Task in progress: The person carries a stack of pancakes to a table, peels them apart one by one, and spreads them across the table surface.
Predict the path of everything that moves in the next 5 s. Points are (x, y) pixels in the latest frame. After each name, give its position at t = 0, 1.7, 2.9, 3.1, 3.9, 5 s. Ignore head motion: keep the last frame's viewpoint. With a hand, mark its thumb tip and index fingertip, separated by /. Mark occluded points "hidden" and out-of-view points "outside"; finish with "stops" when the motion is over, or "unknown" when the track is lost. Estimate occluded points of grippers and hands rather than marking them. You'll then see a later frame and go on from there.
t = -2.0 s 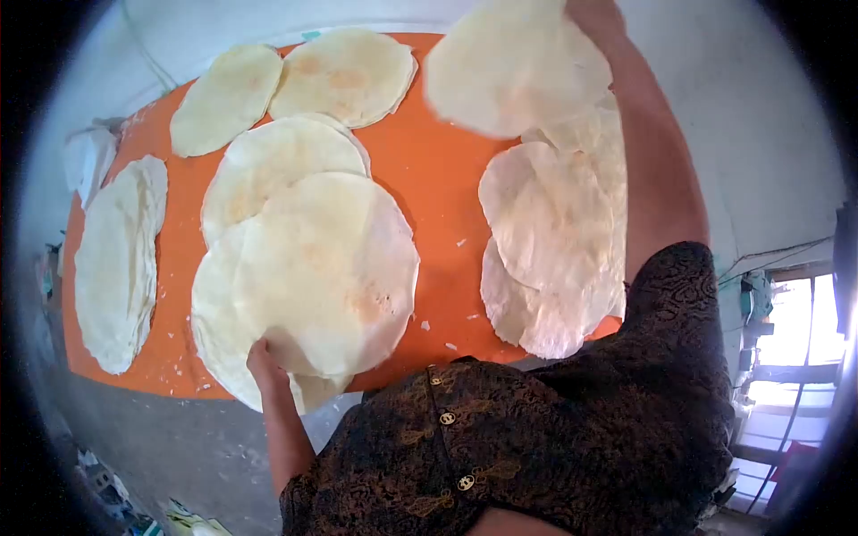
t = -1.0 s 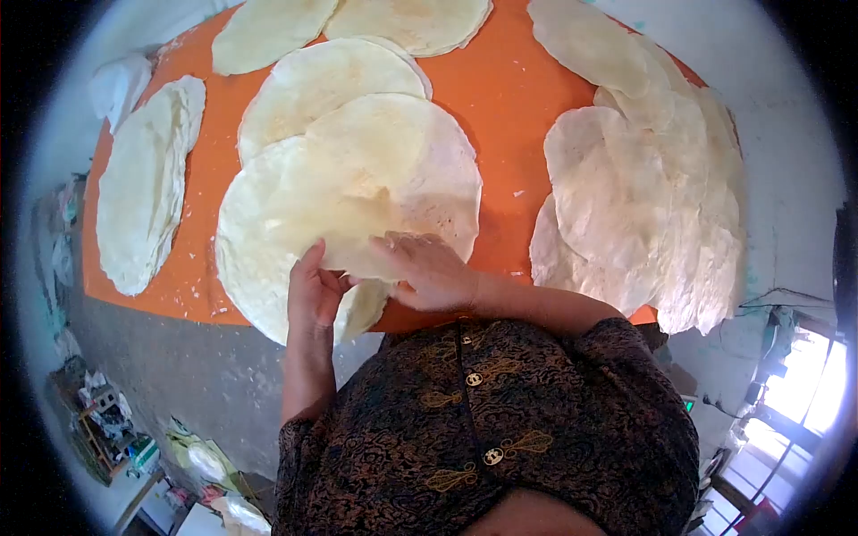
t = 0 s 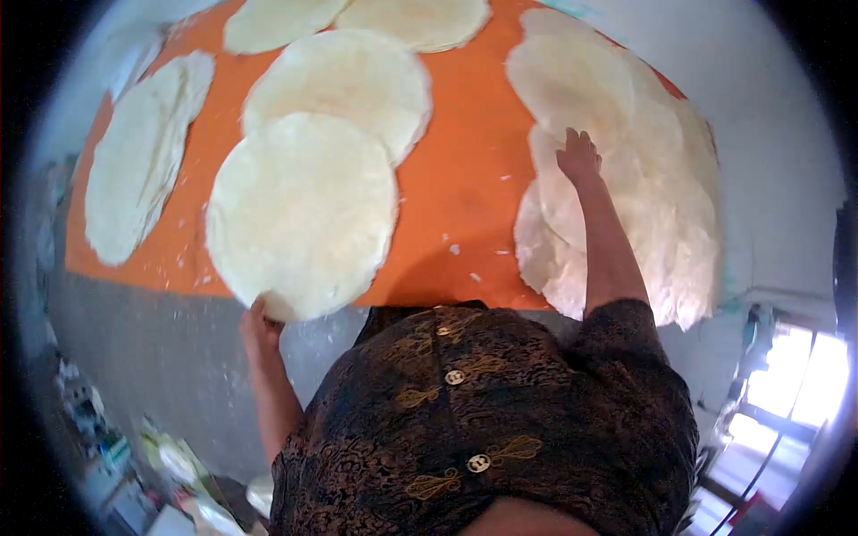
thin round pancake: (302, 214) (499, 71) hidden hidden (520, 112) (520, 112)
thin round pancake: hidden (300, 217) (358, 129) (492, 111) (526, 235) (493, 251)
thin pancake with browned spot: hidden hidden (286, 232) (304, 220) (306, 219) (282, 208)
left hand: (258, 297)/(265, 291) (249, 279)/(258, 269) (238, 279)/(242, 270) (242, 274)/(249, 267) (240, 270)/(251, 262) (227, 264)/(241, 257)
right hand: (561, 145)/(568, 126) (629, 7)/(617, 5) (437, 88)/(436, 88) (630, 58)/(620, 45) (486, 306)/(497, 280) (302, 212)/(308, 208)

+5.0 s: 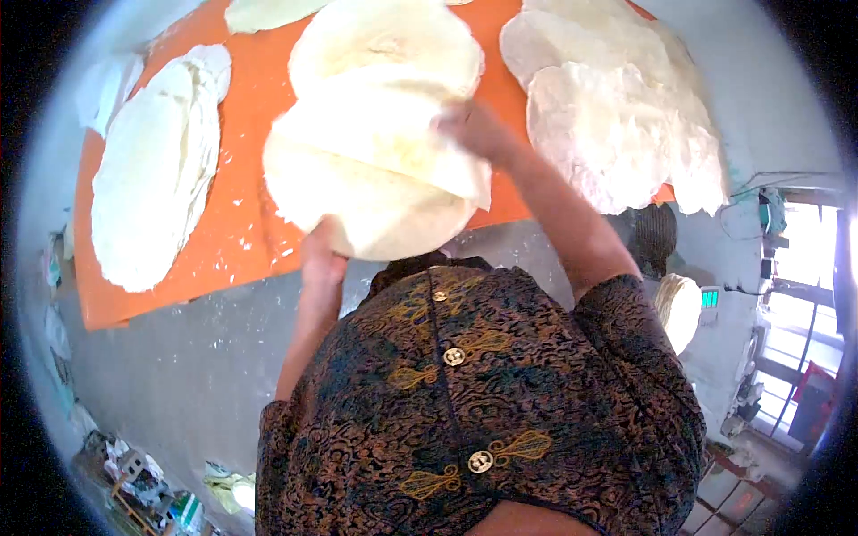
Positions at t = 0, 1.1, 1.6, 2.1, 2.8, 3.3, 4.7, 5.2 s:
thin pancake with browned spot: (389, 138) (533, 62) stops
thin round pancake: (375, 212) (359, 150) (365, 142) outside outside hidden hidden hidden
thin round pancake: hidden hidden (345, 218) (349, 152) (426, 9) outside outside outside
thin round pancake: (386, 47) (386, 47) (386, 47) (386, 47) (386, 47) (386, 47) (337, 107) (342, 108)
left hand: (325, 216)/(336, 208) (303, 207)/(314, 185) (308, 199)/(312, 193) (268, 217)/(274, 212) (297, 77)/(304, 72) (312, 99)/(321, 101) (300, 166)/(299, 163) (297, 154)/(308, 153)
right hand: (434, 125)/(433, 125) (353, 230)/(344, 172) (372, 168)/(377, 159) outside (409, 132)/(387, 93) outside (311, 161)/(314, 164) (322, 159)/(328, 155)

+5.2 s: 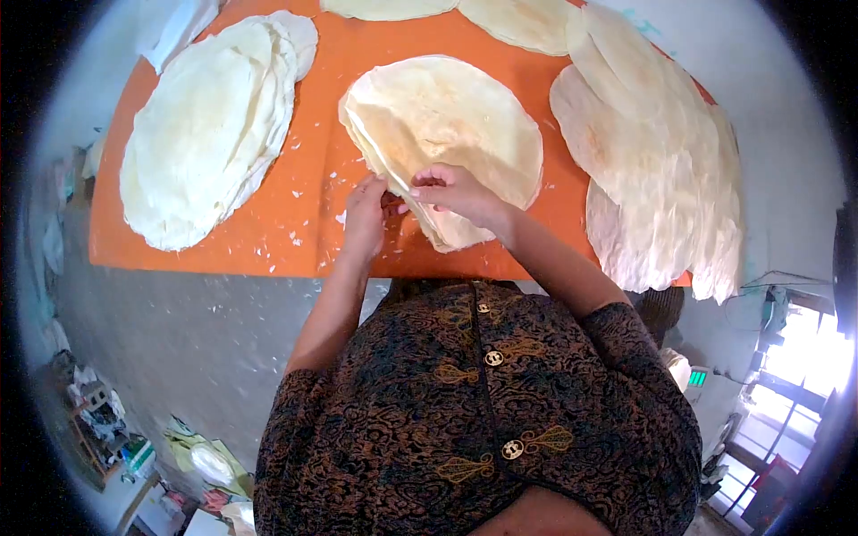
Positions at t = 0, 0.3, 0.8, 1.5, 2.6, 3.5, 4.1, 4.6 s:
thin round pancake: (442, 145) (451, 140) (616, 99) (622, 202) (622, 202) (622, 202) hidden hidden
thin round pancake: hidden (405, 193) (441, 149) (452, 157) (646, 95) (628, 105) hidden hidden
thin round pancake: hidden hidden hidden hidden (419, 155) outside (594, 58) (594, 58)
thin pancake with orange patches: (520, 21) (520, 21) (520, 21) (520, 21) (520, 21) (520, 21) (520, 21) (513, 3)
left hand: (388, 176)/(397, 177) (390, 183)/(397, 177) (342, 195)/(343, 196) (370, 173)/(374, 161) (365, 197)/(375, 189) (364, 147)/(372, 154) (402, 147)/(382, 128) (402, 141)/(380, 127)
right hand: (413, 190)/(413, 184) (426, 178)/(430, 167) (739, 89)/(733, 92) (520, 207)/(535, 175) (629, 135)/(625, 122) (714, 20)/(710, 9) (507, 46)/(518, 31) (490, 28)/(493, 18)

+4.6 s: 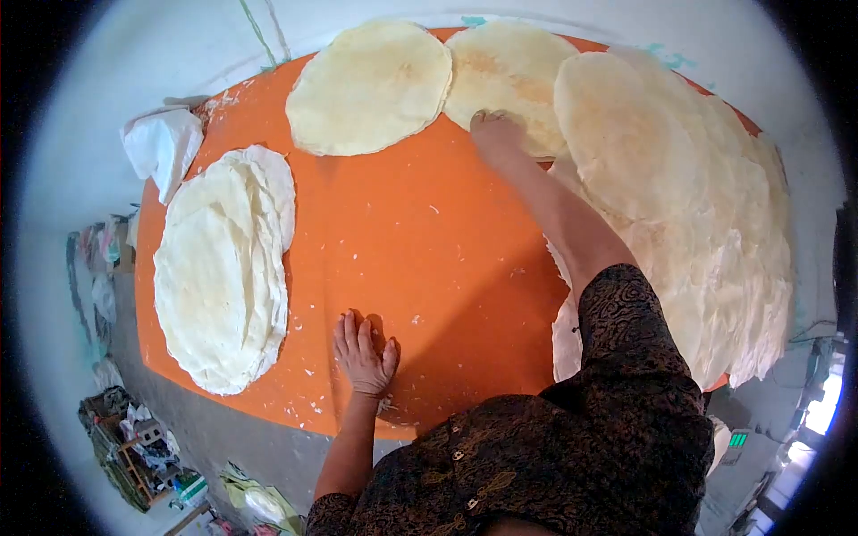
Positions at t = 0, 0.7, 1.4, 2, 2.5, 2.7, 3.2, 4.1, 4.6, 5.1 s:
thin pancake with orange patches: (509, 87) (362, 300) (322, 435) (319, 450) (330, 405) (332, 321) (587, 49) (463, 336) stops
thin round pancake: hidden hidden hidden hidden (371, 409) (378, 348) (382, 327) (352, 380) (398, 291) (470, 216)
left hand: (390, 339)/(366, 322) (346, 347)/(342, 324) (300, 416)/(325, 388) (322, 428)/(327, 398) (341, 402)/(342, 387) (332, 394)/(338, 380) (331, 389)/(333, 379) (328, 414)/(330, 388) (331, 386)/(335, 378) (326, 398)/(331, 383)
right hand: (486, 134)/(489, 116) (382, 342)/(382, 333) (351, 440)/(352, 407) (358, 443)/(350, 410) (360, 394)/(363, 385) (407, 300)/(410, 294) outside (360, 422)/(350, 404) (468, 278)/(473, 259) (472, 274)/(469, 235)

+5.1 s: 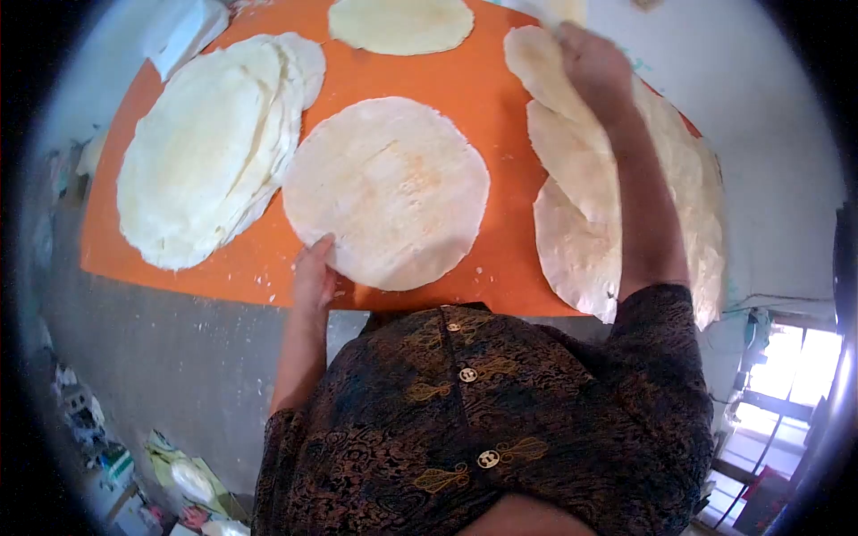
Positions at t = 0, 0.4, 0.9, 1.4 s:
thin round pancake: (566, 19) (383, 194) (381, 198) (395, 183)
left hand: (327, 236)/(331, 227) (328, 238)/(341, 230) (342, 243)/(349, 237) (329, 244)/(332, 241)
right hand: (559, 44)/(557, 32) (371, 269)/(376, 255) (379, 265)/(374, 236) (400, 194)/(396, 197)

